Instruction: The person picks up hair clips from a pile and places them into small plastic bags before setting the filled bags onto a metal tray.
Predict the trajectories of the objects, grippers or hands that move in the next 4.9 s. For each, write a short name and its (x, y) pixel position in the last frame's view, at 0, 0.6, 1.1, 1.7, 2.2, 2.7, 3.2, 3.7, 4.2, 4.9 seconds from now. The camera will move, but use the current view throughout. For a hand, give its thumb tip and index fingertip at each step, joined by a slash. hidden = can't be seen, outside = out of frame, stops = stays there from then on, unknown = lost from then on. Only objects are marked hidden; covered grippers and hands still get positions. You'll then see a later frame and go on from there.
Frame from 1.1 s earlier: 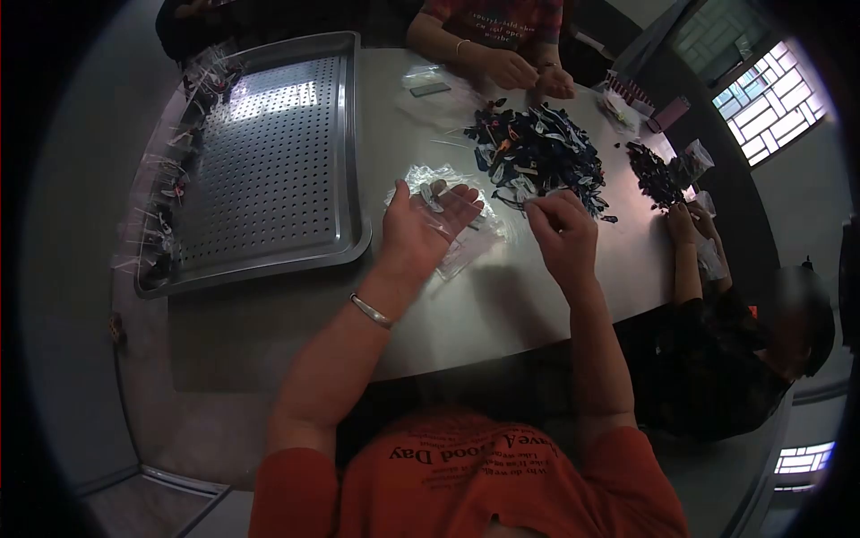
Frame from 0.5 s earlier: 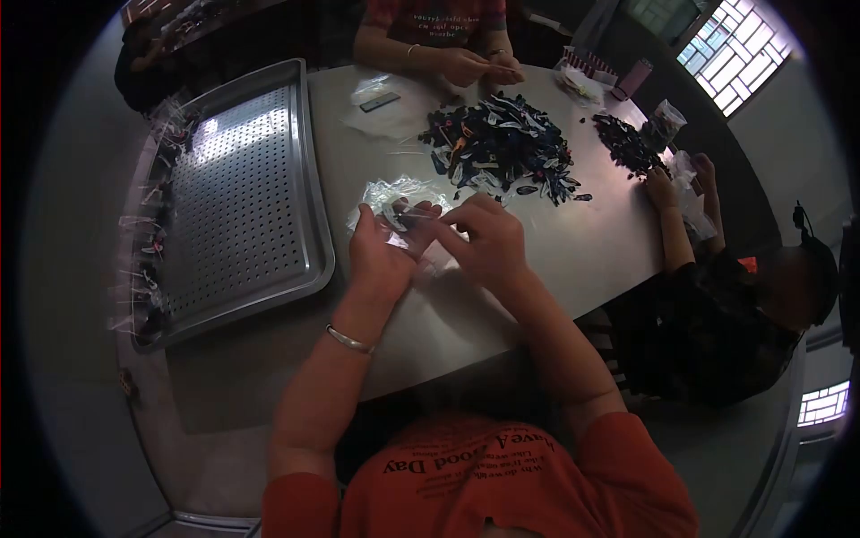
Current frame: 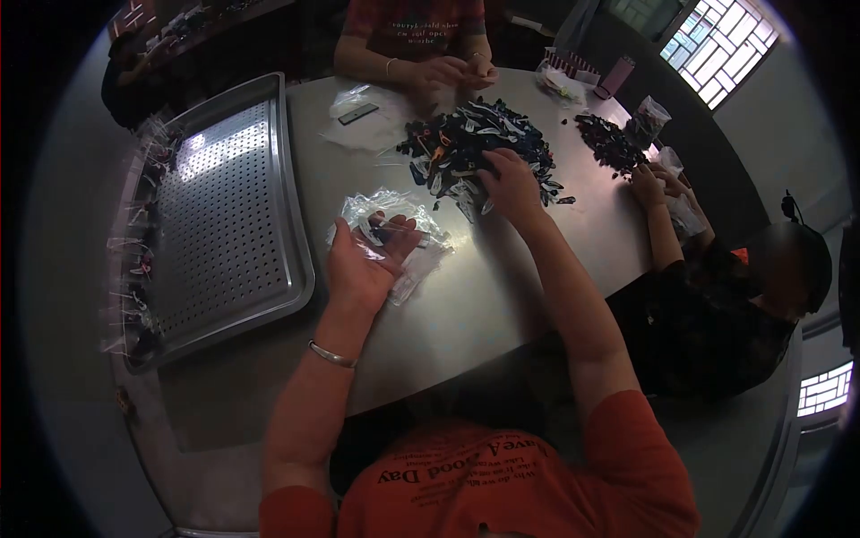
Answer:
small clear plastic bag: (383, 237) (384, 236) (382, 232) (384, 234) (382, 238) (373, 238) (371, 230) (355, 224) (234, 259) (134, 338)
dark hair clip: hidden hidden hidden (484, 180) (384, 233) (371, 238) hidden hidden hidden hidden
left hand: (339, 221)/(380, 217) (339, 220)/(379, 215) (338, 219)/(378, 215) (339, 220)/(380, 214) (332, 224)/(381, 211) (327, 227)/(380, 208) (329, 211)/(361, 198) (332, 209)/(316, 186) (217, 227)/(217, 227) (111, 326)/(106, 325)
right hand: (481, 171)/(486, 155) (465, 169)/(477, 157) (469, 169)/(477, 157) (484, 167)/(481, 166) (397, 243)/(388, 229) (395, 242)/(391, 229) (421, 218)/(424, 187) (375, 170)/(356, 151) (397, 195)/(391, 168) (449, 246)/(444, 235)

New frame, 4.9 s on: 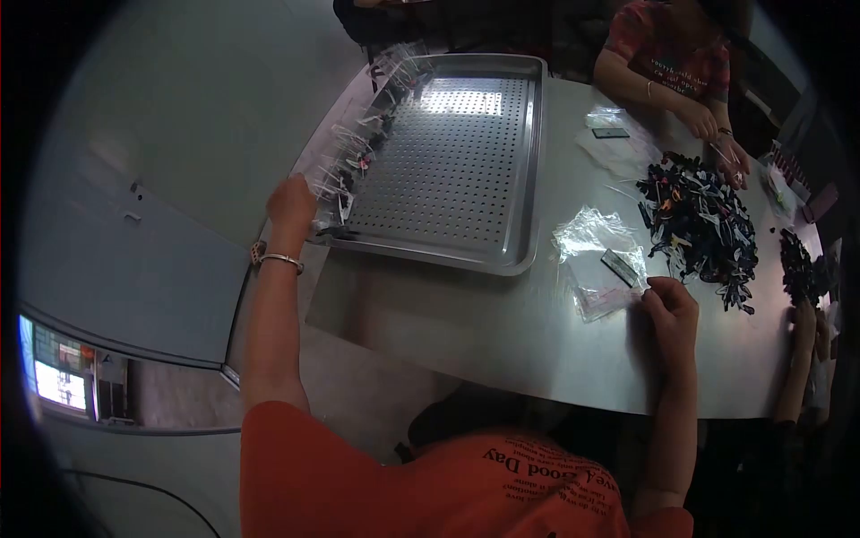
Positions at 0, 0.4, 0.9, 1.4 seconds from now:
left hand: (304, 192)/(300, 189) (361, 227)/(357, 220) (309, 221)/(311, 223) (313, 207)/(301, 183)

